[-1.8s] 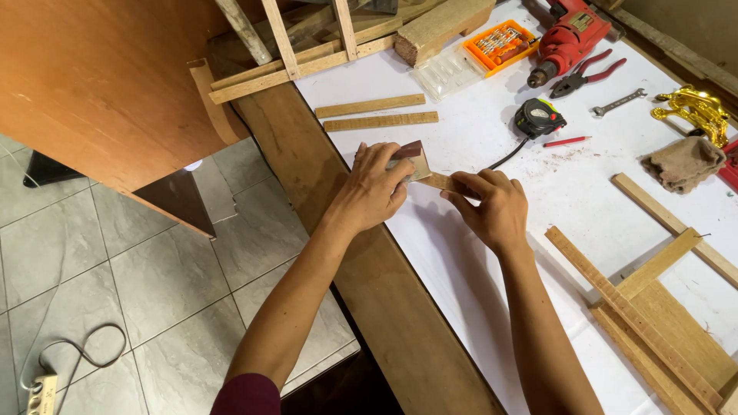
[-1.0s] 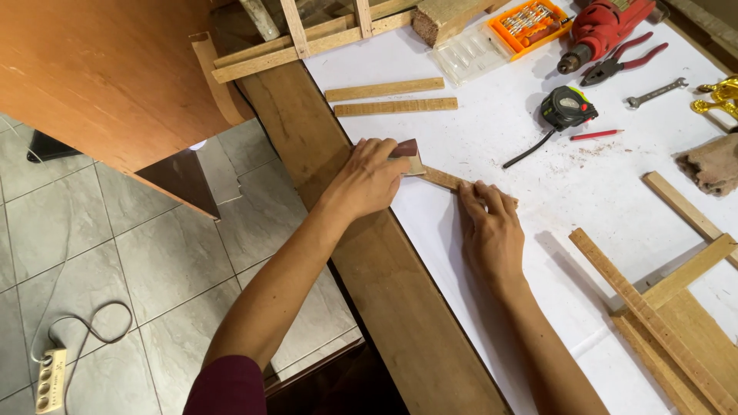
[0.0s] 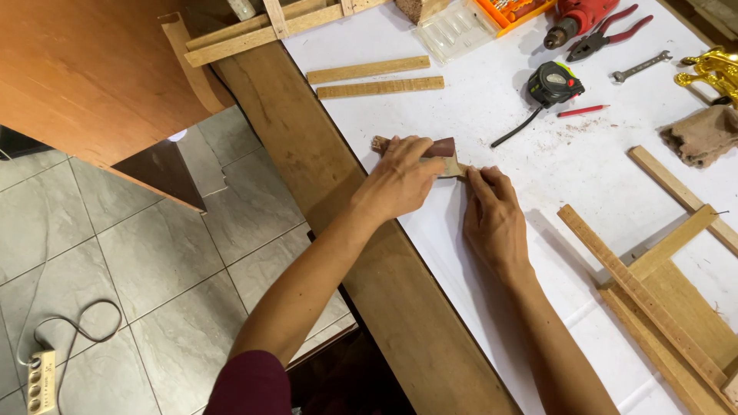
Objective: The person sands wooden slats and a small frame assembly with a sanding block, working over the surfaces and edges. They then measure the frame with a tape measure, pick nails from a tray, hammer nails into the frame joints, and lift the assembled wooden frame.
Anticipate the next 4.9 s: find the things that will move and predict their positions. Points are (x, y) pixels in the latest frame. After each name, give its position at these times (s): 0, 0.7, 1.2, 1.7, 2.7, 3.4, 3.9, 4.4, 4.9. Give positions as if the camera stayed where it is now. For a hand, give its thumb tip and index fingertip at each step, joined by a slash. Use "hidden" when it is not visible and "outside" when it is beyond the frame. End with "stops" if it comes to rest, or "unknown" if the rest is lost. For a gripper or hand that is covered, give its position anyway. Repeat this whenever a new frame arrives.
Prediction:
folded maroon sandpaper: (441, 158) (443, 159) (471, 171) (477, 173) (450, 158) (452, 159) (430, 152) (408, 138) (415, 139)
thin wooden slat: (450, 166) (449, 167) (437, 164) (439, 165) (464, 173) (464, 172) (452, 169) (437, 165) (438, 166)
left hand: (432, 175)/(436, 171) (431, 177)/(436, 177) (461, 188)/(466, 184) (464, 190)/(472, 184) (438, 176)/(446, 169) (441, 180)/(445, 171) (420, 173)/(423, 169) (408, 160)/(409, 150) (414, 162)/(418, 148)
right hand: (472, 190)/(469, 167) (487, 200)/(482, 175) (500, 210)/(506, 173) (507, 215)/(517, 172) (500, 218)/(518, 174) (491, 199)/(500, 179) (486, 182)/(500, 191) (482, 178)/(479, 172) (485, 180)/(477, 172)

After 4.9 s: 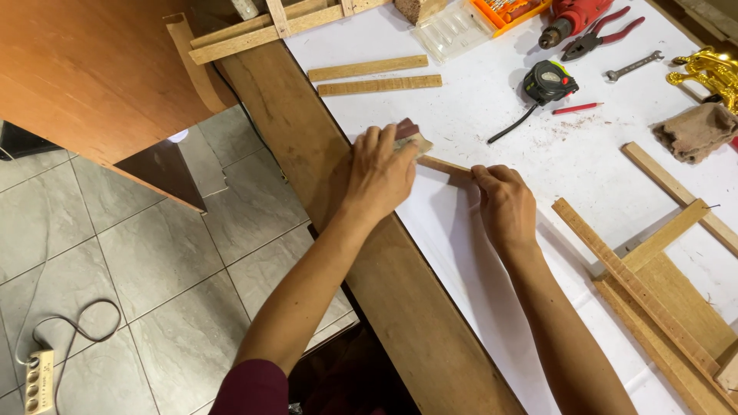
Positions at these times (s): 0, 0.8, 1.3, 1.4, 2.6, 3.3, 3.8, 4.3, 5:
folded maroon sandpaper: (411, 137) (451, 155) (433, 163) (436, 163) (532, 184) (607, 226) (670, 270) (705, 297) outside
thin wooden slat: (434, 164) (448, 170) (465, 159) (467, 159) (548, 177) (622, 225) (642, 247) (720, 298) outside
left hand: (410, 160)/(415, 146) (445, 187)/(454, 166) (402, 161)/(412, 142) (404, 160)/(411, 144) (497, 182)/(512, 159) (566, 219)/(590, 201) (604, 244)/(634, 228) (662, 277)/(693, 267) (728, 333)/outside
right hand: (480, 177)/(473, 169) (465, 179)/(475, 137) (482, 170)/(461, 147) (475, 167)/(463, 147) (552, 205)/(553, 154) (628, 258)/(640, 202) (667, 290)/(717, 251) (702, 309)/outside outside

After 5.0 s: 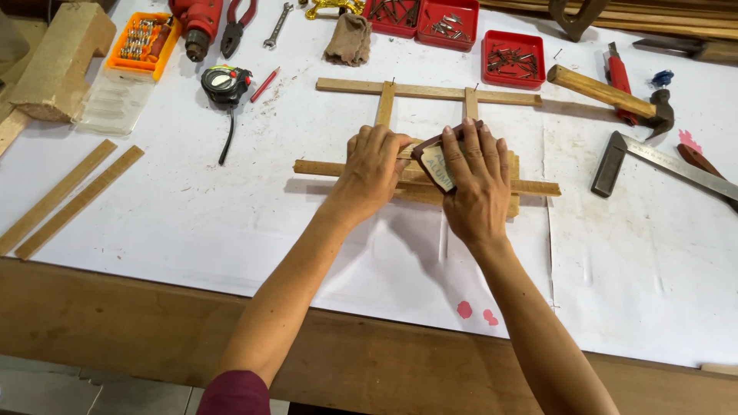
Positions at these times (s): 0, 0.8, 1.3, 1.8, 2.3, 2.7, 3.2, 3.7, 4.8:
folded maroon sandpaper: (438, 161) (495, 174) (534, 178) (590, 188) (620, 192) (635, 201) (644, 182) (670, 196) (604, 164)
thin wooden slat: (432, 151) (505, 168) (537, 171) (559, 173) (636, 198) (654, 219) (665, 219) (673, 228) (624, 198)
left hand: (404, 164)/(409, 140) (472, 170)/(477, 155) (497, 174)/(504, 155) (524, 173)/(534, 159) (564, 193)/(598, 186) (619, 252)/(611, 190) (616, 214)/(636, 199) (643, 229)/(658, 213) (583, 198)/(588, 165)
right hand: (455, 169)/(447, 129) (515, 184)/(509, 144) (556, 189)/(548, 148) (602, 196)/(608, 158) (605, 209)/(714, 167) (608, 222)/outside (643, 228)/outside (651, 233)/(694, 216) (626, 211)/(649, 200)

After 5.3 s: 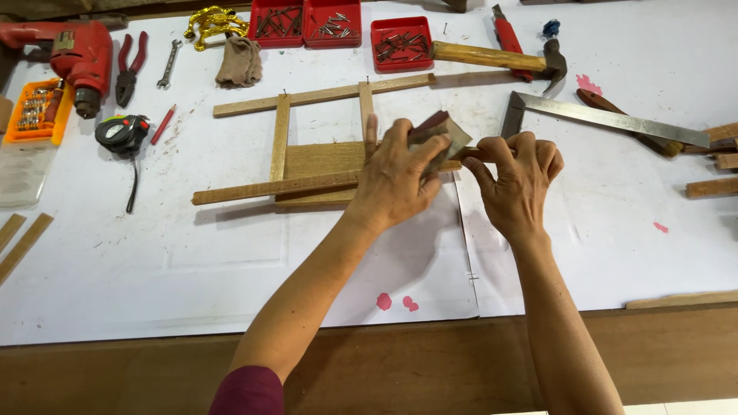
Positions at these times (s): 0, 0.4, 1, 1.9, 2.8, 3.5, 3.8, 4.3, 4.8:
folded maroon sandpaper: (441, 138) (397, 142) (345, 152) (268, 168) (218, 197) (180, 206) (185, 209) (145, 227) (86, 266)
thin wooden slat: (465, 152) (425, 151) (378, 151) (316, 169) (255, 193) (220, 199) (214, 201) (179, 214) (117, 247)
left hand: (433, 178)/(446, 138) (391, 178)/(391, 142) (337, 186)/(331, 157) (281, 197)/(260, 176) (230, 221)/(206, 200) (194, 232)/(168, 212) (202, 233)/(171, 212) (162, 250)/(128, 230) (111, 281)/(76, 245)
right hand: (463, 160)/(475, 155) (428, 159)/(439, 155) (390, 162)/(399, 155) (349, 167)/(352, 159) (277, 187)/(269, 183) (243, 194)/(234, 187) (220, 210)/(206, 198) (193, 211)/(181, 206) (143, 243)/(117, 234)

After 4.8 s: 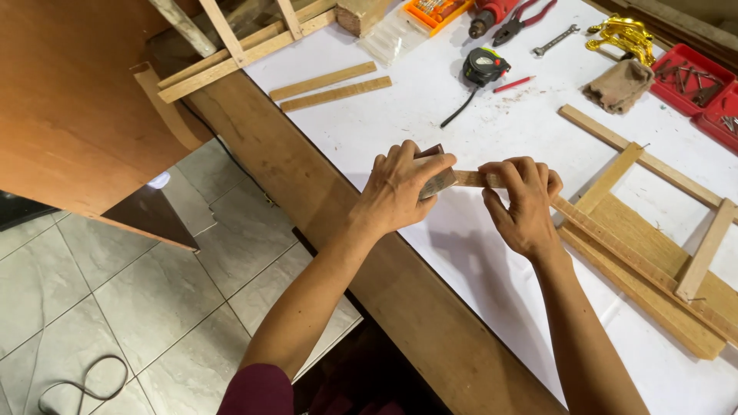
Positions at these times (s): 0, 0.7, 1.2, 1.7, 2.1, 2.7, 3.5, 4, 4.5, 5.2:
folded maroon sandpaper: (435, 173) (327, 122) (280, 80) (282, 83) (298, 73) (422, 69) (388, 84) (415, 82) stops
thin wooden slat: (465, 179) (350, 115) (298, 71) (302, 79) (313, 71) (302, 80) stops
ladder-like wooden frame with protruding nails: (655, 214) (655, 214) (655, 214) (655, 214) (655, 214) (655, 214) (655, 214) (655, 214) (634, 212) (644, 232)
left hand: (430, 195)/(452, 157) (315, 136)/(324, 99) (273, 91)/(273, 51) (274, 89)/(275, 57) (293, 80)/(289, 40) (420, 81)/(424, 29) (449, 85)/(454, 52) (574, 154)/(589, 126) (580, 242)/(600, 219) (594, 243)/(602, 234)
right hand: (486, 194)/(481, 173) (374, 116)/(346, 97) (307, 85)/(287, 45) (311, 74)/(293, 52) (322, 80)/(306, 43) (435, 75)/(433, 38) (475, 79)/(465, 45) (615, 157)/(612, 120) (621, 258)/(629, 226) (650, 279)/(651, 259)

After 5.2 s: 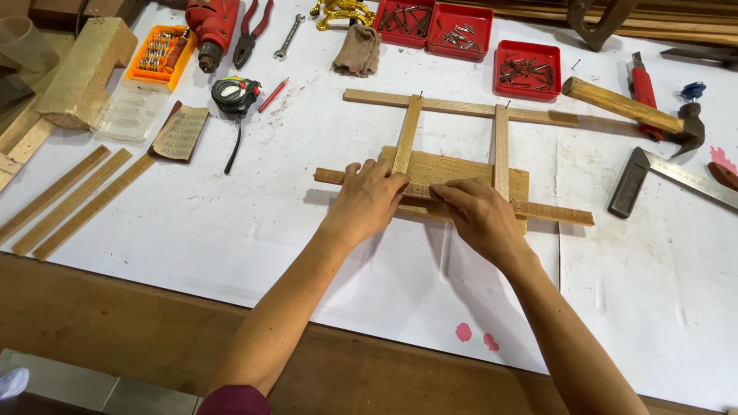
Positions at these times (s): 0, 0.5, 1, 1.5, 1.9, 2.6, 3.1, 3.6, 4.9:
ladder-like wooden frame with protruding nails: (453, 148) (475, 149) (477, 150) (478, 153) (478, 152) (477, 149) (475, 143) (468, 141) (457, 149)
left hand: (398, 195)/(402, 183) (414, 204)/(415, 187) (415, 206)/(421, 183) (424, 189)/(418, 174) (424, 189)/(411, 171) (427, 177)/(413, 166) (425, 172)/(426, 154) (414, 191)/(412, 183) (383, 185)/(384, 173)
right hand: (444, 203)/(434, 187) (459, 208)/(453, 191) (443, 217)/(437, 179) (437, 215)/(431, 195) (437, 213)/(435, 197) (437, 209)/(435, 195) (432, 197)/(434, 179) (430, 194)/(432, 175) (391, 181)/(389, 158)

